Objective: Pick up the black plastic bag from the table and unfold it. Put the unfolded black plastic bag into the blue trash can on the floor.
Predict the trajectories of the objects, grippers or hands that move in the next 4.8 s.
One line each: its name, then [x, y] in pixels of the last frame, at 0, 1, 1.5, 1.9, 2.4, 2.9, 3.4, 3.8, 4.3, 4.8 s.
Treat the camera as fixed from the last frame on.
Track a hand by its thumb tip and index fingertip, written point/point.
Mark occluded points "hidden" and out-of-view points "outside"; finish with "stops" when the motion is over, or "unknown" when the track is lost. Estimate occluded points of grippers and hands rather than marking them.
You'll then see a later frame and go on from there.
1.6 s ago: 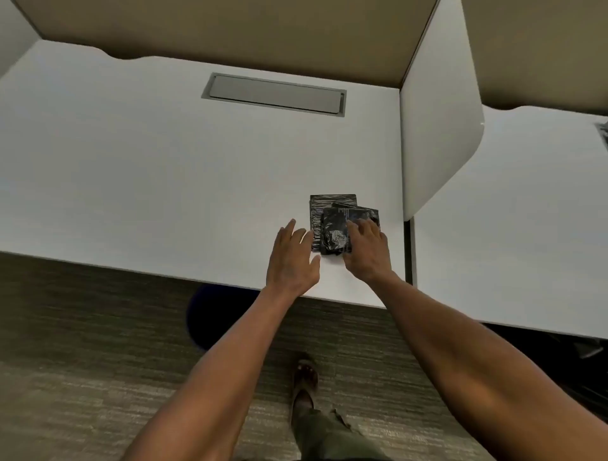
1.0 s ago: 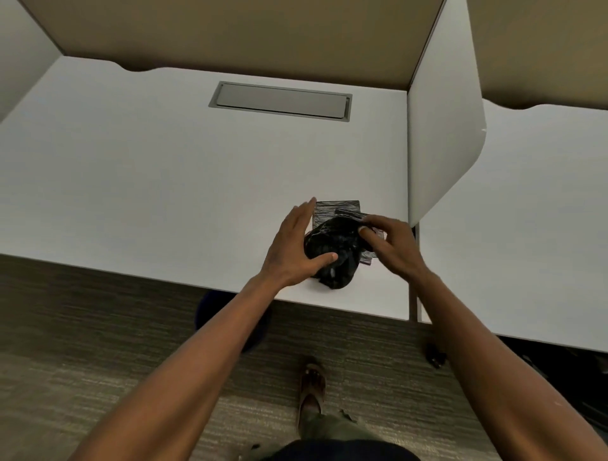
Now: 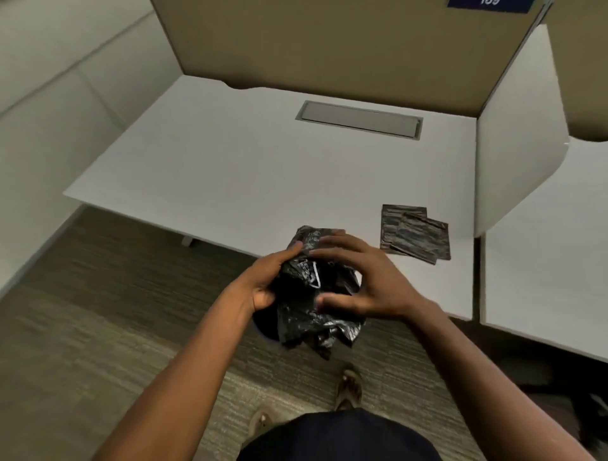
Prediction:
black plastic bag: [315, 290] [168, 377] [185, 405] [214, 381] [229, 365] [252, 354] [251, 344] [256, 350] [267, 318] [275, 335]
left hand: [308, 244]/[326, 259] [153, 368]/[169, 364] [191, 352]/[218, 367] [202, 353]/[198, 369] [229, 346]/[234, 341] [222, 336]/[224, 326] [212, 371]/[216, 356] [209, 346]/[218, 352] [225, 317]/[231, 311] [227, 338]/[234, 334]
right hand: [317, 297]/[311, 255] [295, 310]/[302, 313] [166, 417]/[173, 380] [262, 340]/[253, 336] [249, 311]/[243, 297] [274, 328]/[271, 317] [284, 365]/[275, 344] [293, 328]/[290, 320] [309, 301]/[306, 292] [299, 320]/[300, 313]

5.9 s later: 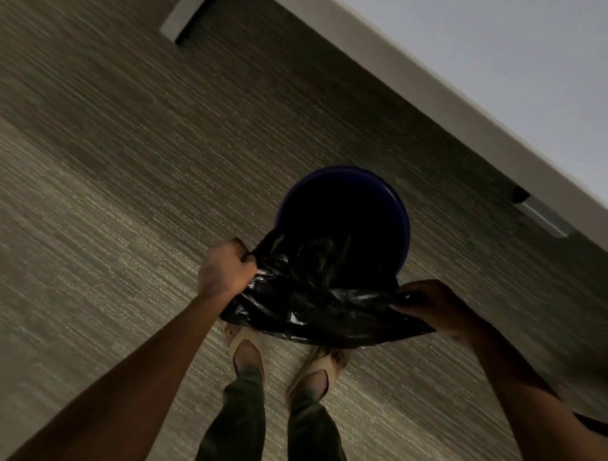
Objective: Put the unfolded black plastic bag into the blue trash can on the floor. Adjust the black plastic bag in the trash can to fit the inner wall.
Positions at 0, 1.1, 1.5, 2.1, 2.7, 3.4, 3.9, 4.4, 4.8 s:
black plastic bag: [318, 299] [343, 212] [344, 210] [343, 213] [338, 220] [339, 227] stops
left hand: [250, 257]/[248, 259] [286, 179]/[293, 166] [294, 170]/[303, 160] [289, 181]/[291, 189] [283, 247]/[259, 209] [277, 267]/[272, 228] [296, 304]/[299, 290] [279, 301]/[284, 296] [329, 280]/[336, 253]
right hand: [388, 304]/[396, 312] [406, 197]/[390, 190] [411, 187]/[396, 176] [410, 197]/[399, 206] [406, 247]/[410, 235] [416, 270]/[426, 262] [379, 308]/[378, 296] [358, 318]/[356, 294] [362, 270]/[367, 247]

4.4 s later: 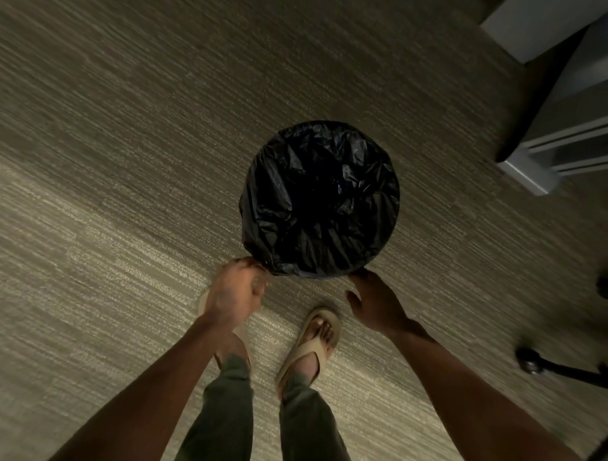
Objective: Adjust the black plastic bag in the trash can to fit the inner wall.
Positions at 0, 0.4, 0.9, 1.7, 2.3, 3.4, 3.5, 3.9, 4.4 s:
left hand: [258, 283]/[263, 277] [312, 253]/[319, 222] [298, 255]/[287, 231] [309, 242]/[307, 225] [309, 229]/[316, 203] [294, 206]/[294, 186] [262, 205]/[246, 184] [279, 236]/[276, 235] [265, 240]/[262, 232]
right hand: [347, 293]/[343, 268] [349, 239]/[353, 213] [327, 244]/[334, 238] [329, 190]/[326, 186] [315, 245]/[315, 224] [382, 220]/[394, 204] [399, 229]/[417, 220] [381, 243]/[366, 244] [373, 242]/[369, 242]

